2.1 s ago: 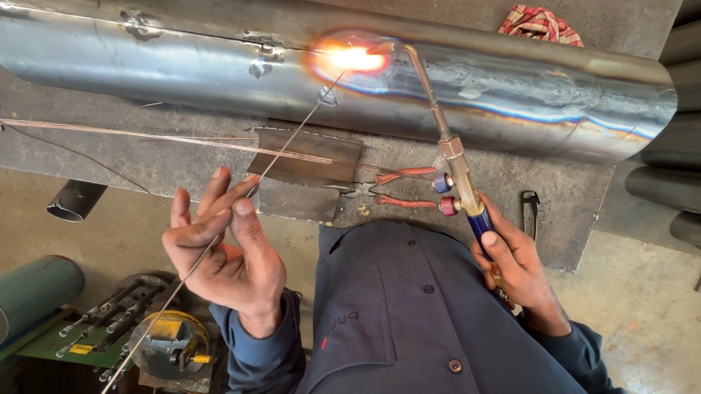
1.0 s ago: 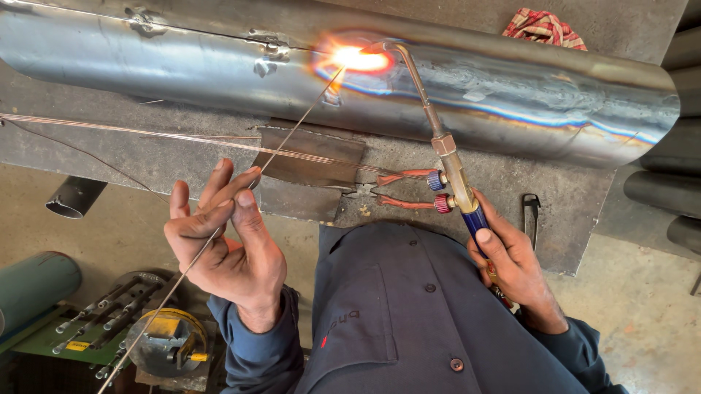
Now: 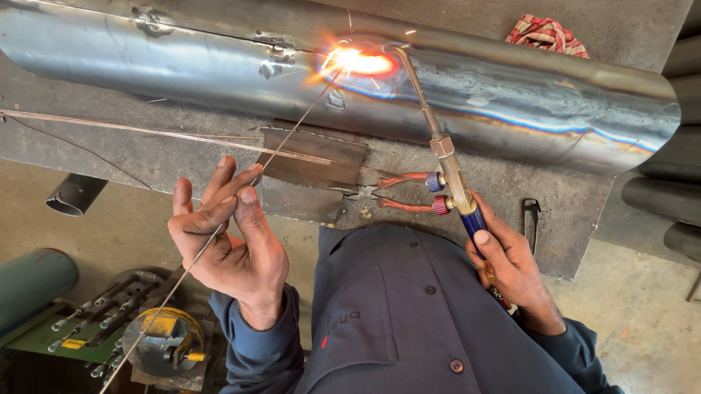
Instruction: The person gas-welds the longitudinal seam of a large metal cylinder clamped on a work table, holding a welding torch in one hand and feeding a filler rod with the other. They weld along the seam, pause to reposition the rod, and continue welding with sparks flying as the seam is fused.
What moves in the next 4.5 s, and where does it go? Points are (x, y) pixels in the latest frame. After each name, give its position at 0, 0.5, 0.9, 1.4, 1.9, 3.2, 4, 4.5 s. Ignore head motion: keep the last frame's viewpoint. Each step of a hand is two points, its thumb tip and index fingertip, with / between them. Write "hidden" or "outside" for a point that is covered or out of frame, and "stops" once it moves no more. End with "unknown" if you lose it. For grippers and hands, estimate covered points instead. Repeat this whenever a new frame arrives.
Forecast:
gas welding torch with blue handle: (455, 178) (458, 180) (462, 182) (462, 178) (464, 179) stops
thin metal filler rod: (219, 229) (217, 230) (222, 233) (222, 230) (226, 232) (234, 234) (237, 237) (230, 241)
left hand: (244, 188)/(225, 206) (243, 192)/(228, 211) (246, 196)/(228, 219) (247, 190)/(231, 212) (255, 187)/(238, 210) (260, 190)/(244, 211) (263, 191)/(247, 209) (254, 199)/(236, 223)
right hand: (478, 234)/(471, 194) (482, 236)/(474, 195) (485, 238)/(478, 197) (488, 234)/(480, 192) (490, 234)/(481, 193) (491, 235)/(480, 195) (502, 238)/(485, 198) (496, 238)/(483, 197)

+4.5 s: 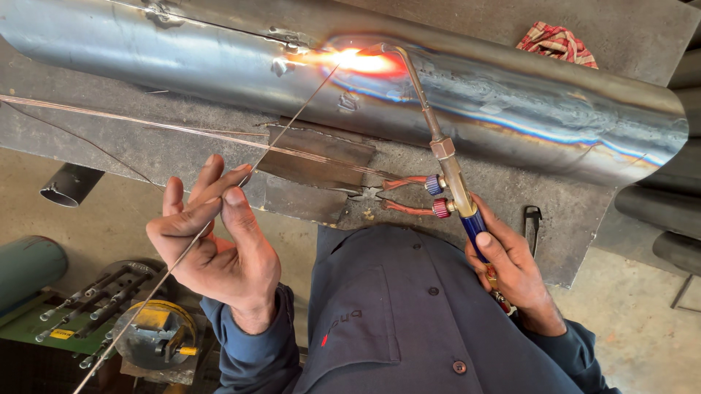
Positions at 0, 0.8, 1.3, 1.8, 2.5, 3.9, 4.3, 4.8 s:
gas welding torch with blue handle: (453, 181) (465, 190) (468, 187) (467, 188) (465, 184) (374, 193) (320, 219) (462, 229)
thin metal filler rod: (206, 228) (209, 254) (205, 251) (198, 255) (188, 254) (135, 167) outside (3, 297)
left hand: (232, 186)/(213, 209) (244, 202)/(225, 227) (241, 193)/(224, 221) (241, 191)/(224, 219) (240, 183)/(221, 206) (129, 168)/(155, 180) (8, 184)/(24, 187) (151, 233)/(108, 186)
right hand: (481, 236)/(470, 195) (492, 250)/(481, 205) (496, 249)/(486, 203) (496, 249)/(485, 204) (496, 246)/(483, 201) (384, 247)/(383, 211) (313, 294)/(323, 249) (474, 309)/(461, 253)

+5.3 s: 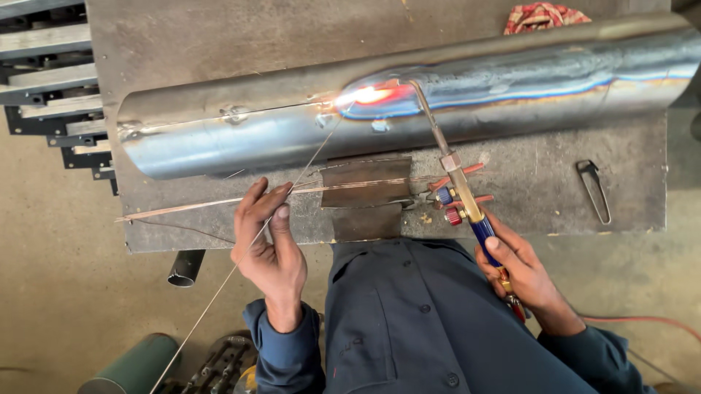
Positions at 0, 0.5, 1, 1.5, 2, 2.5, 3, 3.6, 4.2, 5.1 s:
gas welding torch with blue handle: (463, 192) (476, 195) (470, 187) (439, 200) (437, 200) (435, 200) (433, 198) stops
thin metal filler rod: (244, 256) (259, 260) (269, 236) (240, 250) (238, 249) (236, 244) stops
left hand: (279, 205)/(283, 193) (286, 218)/(271, 238) (288, 203)/(272, 217) (266, 211)/(250, 223) (263, 211)/(248, 221) (264, 207)/(249, 212) (266, 203)/(250, 215) (261, 203)/(247, 214) (254, 209)/(238, 226) (256, 207)/(244, 221)
right hand: (490, 241)/(476, 207) (508, 244)/(490, 209) (494, 232)/(479, 200) (460, 242)/(452, 211) (458, 243)/(450, 212) (456, 241)/(448, 210) (454, 240)/(447, 210) (457, 240)/(446, 213) (455, 234)/(443, 206) (451, 237)/(443, 208)

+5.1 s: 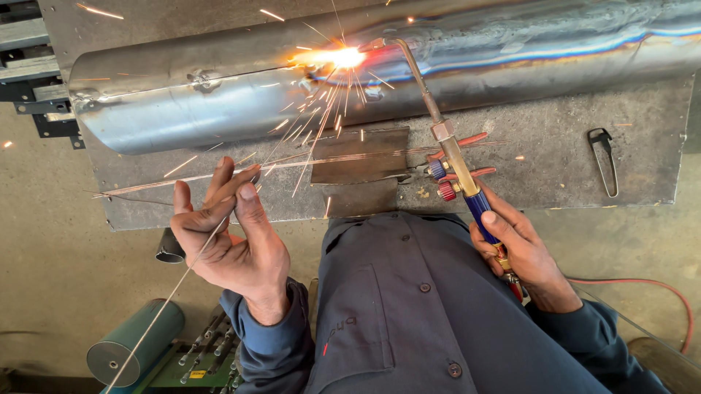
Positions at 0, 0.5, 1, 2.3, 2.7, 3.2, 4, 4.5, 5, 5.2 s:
gas welding torch with blue handle: (458, 165) (455, 168) (456, 175) (451, 179) (449, 180) (449, 183) (449, 184) (452, 184) (444, 183) (443, 182)
thin metal filler rod: (218, 229) (218, 235) (218, 239) (221, 243) (217, 247) (220, 248) (218, 245) (222, 246) (222, 240) (220, 237)
left hand: (243, 184)/(227, 203) (246, 188)/(229, 205) (246, 192)/(228, 208) (245, 202)/(229, 216) (243, 206)/(224, 222) (243, 207)/(228, 228) (232, 221)/(216, 243) (235, 222)/(220, 245) (236, 212)/(220, 236) (235, 210)/(221, 233)
right hand: (486, 213)/(472, 177) (485, 217)/(470, 182) (487, 222)/(470, 188) (478, 226)/(466, 190) (477, 229)/(464, 192) (476, 231)/(462, 194) (477, 232)/(463, 197) (478, 233)/(465, 196) (470, 232)/(458, 195) (469, 231)/(457, 194)

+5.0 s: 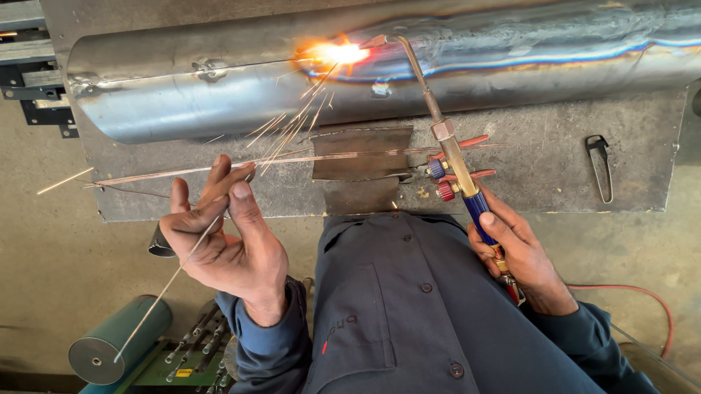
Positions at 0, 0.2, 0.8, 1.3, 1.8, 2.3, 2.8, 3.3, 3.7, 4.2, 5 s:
gas welding torch with blue handle: (458, 164) (457, 163) (452, 162) (451, 163) (450, 167) (446, 165) (450, 165) (445, 164) (443, 166) (439, 167) (437, 169)
thin metal filler rod: (221, 212) (220, 210) (219, 205) (219, 204) (220, 205) (215, 205) (219, 197) (219, 193) (219, 196) (216, 196) (211, 196)
left hand: (238, 182)/(220, 208) (236, 180)/(221, 205) (235, 177)/(218, 200) (233, 177)/(217, 199) (235, 177)/(221, 198) (227, 183)/(209, 204) (230, 177)/(212, 198) (230, 172)/(216, 193) (230, 174)/(214, 193) (224, 174)/(211, 195) (209, 191)/(194, 211)
right hand: (486, 215)/(472, 178) (485, 214)/(470, 177) (480, 212)/(468, 177) (480, 213)/(466, 178) (482, 216)/(464, 179) (476, 215)/(462, 181) (476, 214)/(462, 179) (474, 212)/(457, 178) (470, 215)/(459, 180) (465, 215)/(453, 180) (464, 218)/(450, 183)

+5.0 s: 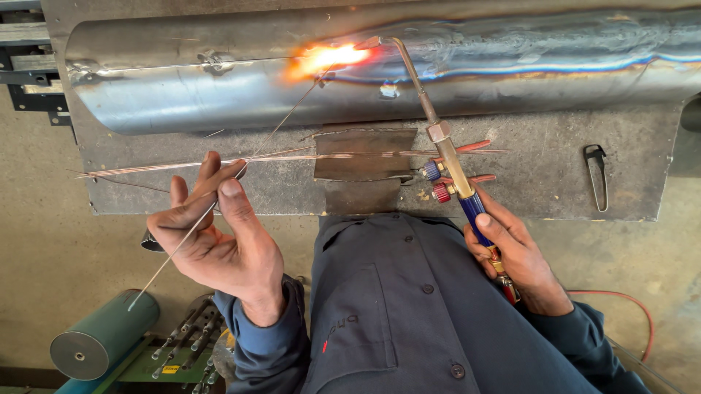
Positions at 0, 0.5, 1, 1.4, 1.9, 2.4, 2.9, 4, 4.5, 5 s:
gas welding torch with blue handle: (453, 165) (457, 167) (450, 165) (449, 165) (446, 166) (447, 169) (444, 169) (440, 179) stops
thin metal filler rod: (228, 187) (236, 183) (232, 178) (232, 175) (229, 177) (228, 177) (226, 179) (238, 188) (236, 189) (244, 191)
left hand: (226, 182)/(209, 203) (235, 175)/(219, 200) (230, 169)/(214, 191) (232, 166)/(215, 191) (228, 165)/(214, 194) (227, 167)/(213, 196) (218, 180)/(204, 207) (232, 183)/(220, 207) (231, 184)/(222, 209) (239, 186)/(230, 206)
right hand: (482, 216)/(466, 181) (483, 219)/(471, 181) (478, 216)/(464, 180) (475, 214)/(462, 180) (473, 217)/(461, 180) (475, 221)/(459, 184) (470, 221)/(457, 184) (464, 230)/(454, 191) (463, 230)/(453, 192) (463, 235)/(452, 196)

